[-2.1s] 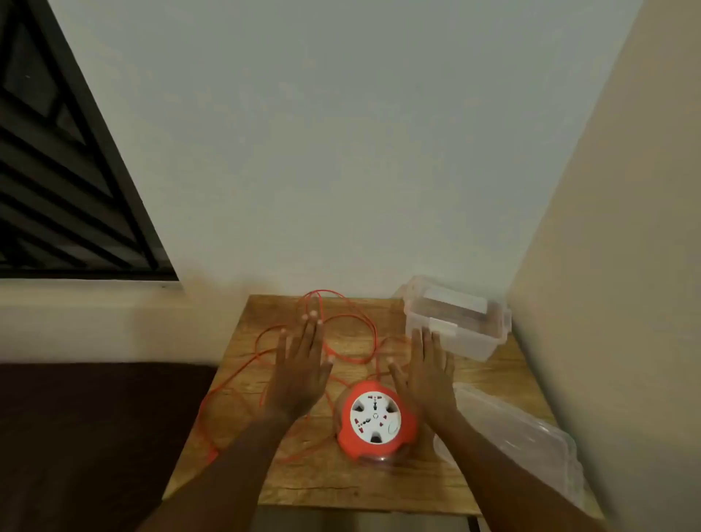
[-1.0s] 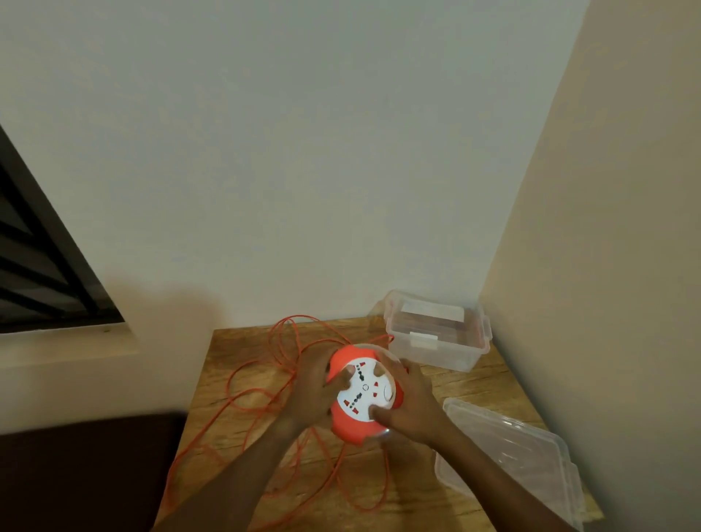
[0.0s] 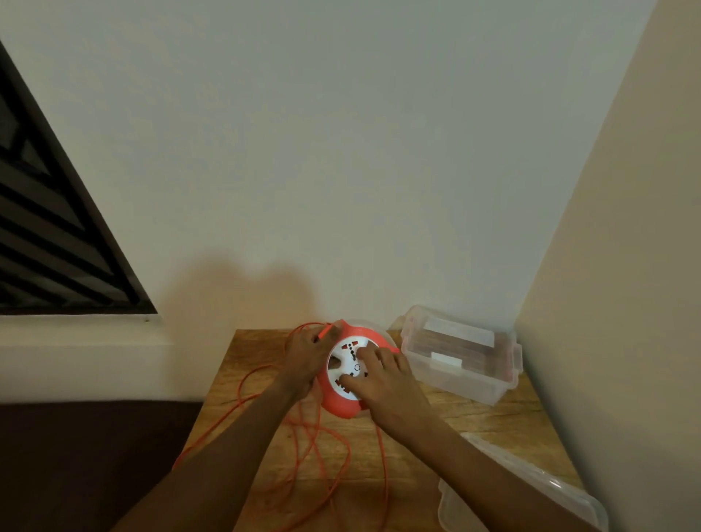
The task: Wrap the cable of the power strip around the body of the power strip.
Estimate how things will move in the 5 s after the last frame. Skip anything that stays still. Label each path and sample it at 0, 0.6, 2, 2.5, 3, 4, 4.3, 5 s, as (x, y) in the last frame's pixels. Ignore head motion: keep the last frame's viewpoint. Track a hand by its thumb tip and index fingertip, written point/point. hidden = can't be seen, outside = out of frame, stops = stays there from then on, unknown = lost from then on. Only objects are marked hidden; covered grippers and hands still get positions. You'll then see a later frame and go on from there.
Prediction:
orange and white power strip reel with cable: (357, 370) (347, 390) (342, 360) (343, 348) (348, 333) (345, 329) (343, 324) (346, 337)
left hand: (344, 319)/(342, 341) (345, 336)/(336, 360) (341, 304)/(347, 320) (338, 298)/(343, 316) (334, 289)/(340, 307) (334, 279)/(343, 295) (329, 277)/(338, 289) (340, 287)/(347, 302)
right hand: (369, 406)/(348, 377) (374, 412)/(346, 410) (362, 379)/(337, 375) (349, 362)/(333, 324) (335, 346)/(346, 306) (334, 343)/(345, 304) (334, 340)/(342, 306) (355, 361)/(324, 334)

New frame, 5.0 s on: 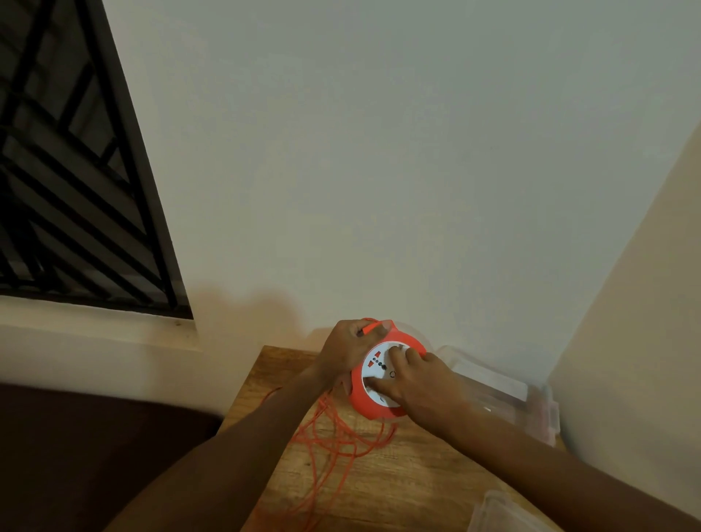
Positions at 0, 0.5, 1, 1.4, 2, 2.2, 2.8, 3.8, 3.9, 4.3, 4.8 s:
orange and white power strip reel with cable: (389, 372) (391, 361) (386, 356) (383, 361) (375, 364) (375, 363) (383, 347) (376, 366) (373, 365) (377, 350) (374, 351)
left hand: (384, 320)/(387, 336) (379, 313)/(378, 333) (374, 309)/(371, 330) (373, 311)/(375, 329) (370, 313)/(373, 328) (369, 313)/(373, 328) (364, 301)/(367, 321) (378, 314)/(378, 327) (375, 315)/(376, 329) (366, 300)/(372, 313) (364, 303)/(367, 318)
right hand: (392, 397)/(364, 365) (374, 373)/(383, 332) (390, 374)/(387, 340) (404, 388)/(376, 371) (400, 388)/(366, 375) (393, 380)/(355, 352) (363, 350)/(385, 312) (404, 391)/(381, 383) (405, 396)/(382, 388) (376, 360)/(353, 332) (400, 376)/(375, 348)

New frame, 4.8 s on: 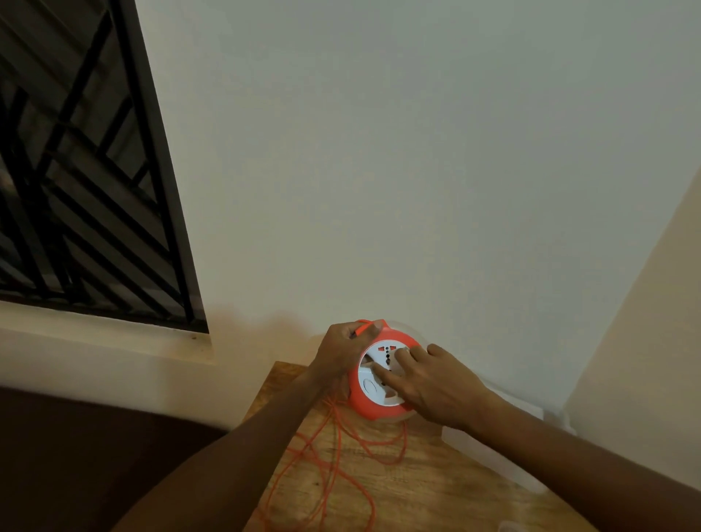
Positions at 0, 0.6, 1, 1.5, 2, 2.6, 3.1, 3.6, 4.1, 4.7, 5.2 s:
orange and white power strip reel with cable: (387, 371) (386, 387) (384, 391) (387, 406) (389, 403) (386, 419) (376, 426) (381, 414) (375, 418) (371, 424) (370, 433)
left hand: (377, 322)/(380, 338) (384, 333)/(388, 345) (389, 339)/(391, 353) (386, 354)/(388, 368) (373, 352)/(375, 373) (388, 365)/(389, 377) (386, 373)/(381, 385) (383, 363)/(388, 370) (378, 366)/(380, 376) (384, 371)/(382, 382) (385, 380)/(384, 390)
right hand: (412, 397)/(387, 367) (409, 422)/(386, 408) (398, 415)/(376, 406) (397, 419)/(374, 395) (377, 419)/(388, 376) (405, 456)/(380, 444) (405, 461)/(372, 444) (394, 430)/(364, 388) (406, 438)/(378, 418) (408, 447)/(381, 442) (409, 453)/(385, 437)

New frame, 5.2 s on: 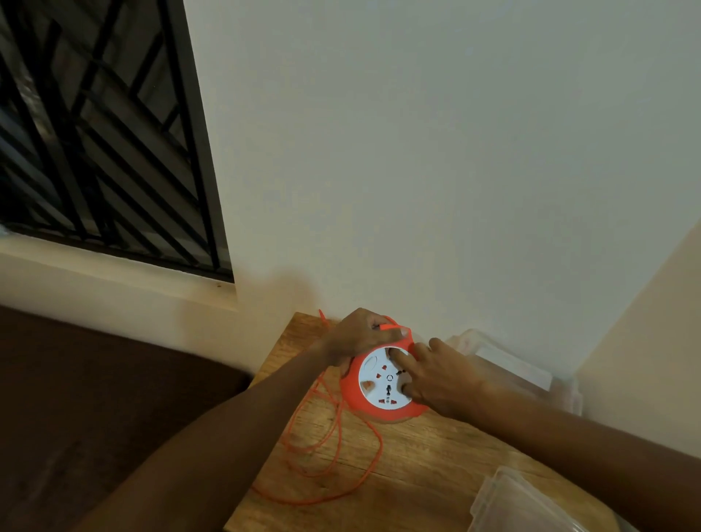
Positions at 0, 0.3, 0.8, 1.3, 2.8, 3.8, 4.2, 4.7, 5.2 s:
orange and white power strip reel with cable: (386, 374) (388, 360) (386, 354) (386, 361) (390, 354) (391, 368) (396, 375) (398, 359) (390, 362)
left hand: (403, 328)/(400, 338) (392, 313)/(396, 324) (381, 306)/(385, 320) (393, 313)/(395, 324) (399, 305)/(395, 321) (408, 320)/(405, 334) (408, 329)/(401, 344) (409, 306)/(409, 320) (399, 312)/(396, 329)
right hand: (421, 393)/(398, 378) (406, 385)/(384, 374) (406, 400)/(386, 374) (411, 389)/(386, 383) (411, 381)/(398, 372) (424, 390)/(393, 378) (411, 377)/(384, 365) (415, 381)/(412, 367) (416, 375)/(408, 366)

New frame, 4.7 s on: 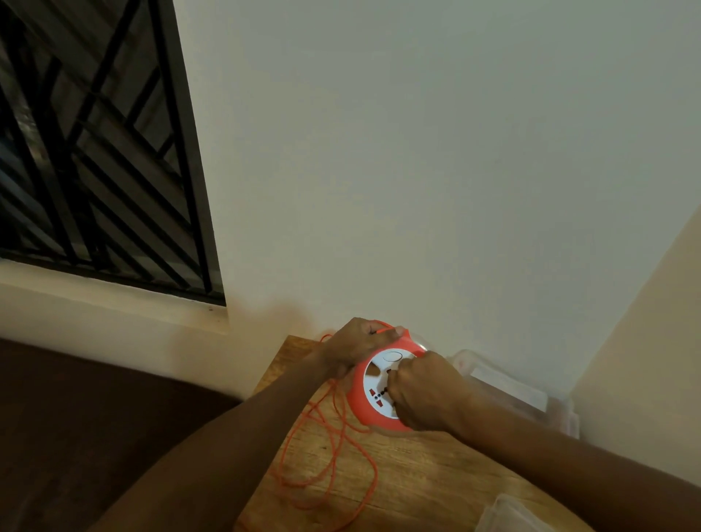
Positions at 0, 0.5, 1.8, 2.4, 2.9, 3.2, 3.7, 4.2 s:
left hand: (400, 327)/(401, 342) (390, 334)/(388, 350) (387, 326)/(387, 336) (404, 337)/(401, 349) (396, 321)/(397, 328) (400, 321)/(403, 330) (399, 327)/(399, 343) (401, 331)/(396, 349)
right hand: (408, 405)/(404, 390) (408, 399)/(400, 389) (424, 409)/(406, 387) (413, 414)/(378, 401) (406, 386)/(375, 343) (404, 397)/(388, 341) (420, 396)/(401, 379) (410, 407)/(384, 399)

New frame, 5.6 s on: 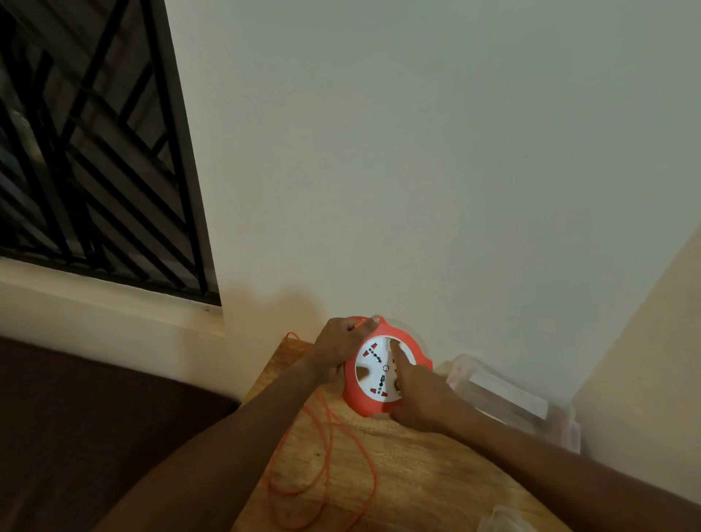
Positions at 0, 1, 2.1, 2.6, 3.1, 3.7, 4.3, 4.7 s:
orange and white power strip reel with cable: (384, 367) (375, 376) (377, 390) (376, 377) (374, 375) (370, 384) (357, 398) (367, 384)
left hand: (376, 317)/(378, 338) (380, 323)/(377, 342) (390, 334)/(387, 352) (381, 325)/(382, 336) (375, 323)/(376, 338) (376, 331)/(378, 341) (378, 340)/(375, 355) (369, 327)/(371, 337)
right hand: (385, 407)/(390, 336) (388, 396)/(349, 365) (414, 415)/(392, 412) (390, 403)/(361, 351) (403, 403)/(379, 387) (399, 423)/(371, 409) (388, 431)/(349, 409) (373, 400)/(343, 354)

